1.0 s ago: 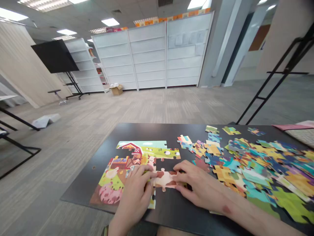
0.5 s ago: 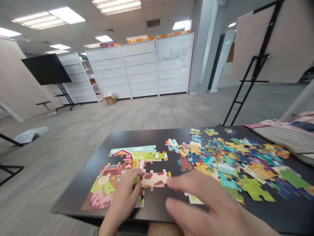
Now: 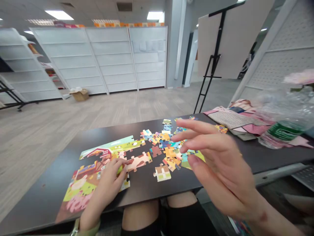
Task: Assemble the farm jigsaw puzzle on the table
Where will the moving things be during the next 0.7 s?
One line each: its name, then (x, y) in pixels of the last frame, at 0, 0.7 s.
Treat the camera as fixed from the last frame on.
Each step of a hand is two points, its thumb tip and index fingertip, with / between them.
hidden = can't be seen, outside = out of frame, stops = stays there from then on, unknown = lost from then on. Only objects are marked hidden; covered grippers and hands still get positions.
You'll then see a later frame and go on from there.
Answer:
cow legs puzzle piece: (162, 173) (155, 174)
left hand: (126, 168)/(129, 166) (132, 174)/(136, 166)
right hand: (190, 162)/(177, 155) (158, 176)/(151, 172)

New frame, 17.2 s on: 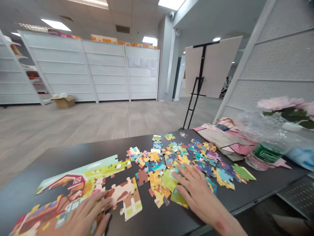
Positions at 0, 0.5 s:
right hand: (178, 187)/(171, 175) (156, 192)/(146, 179)

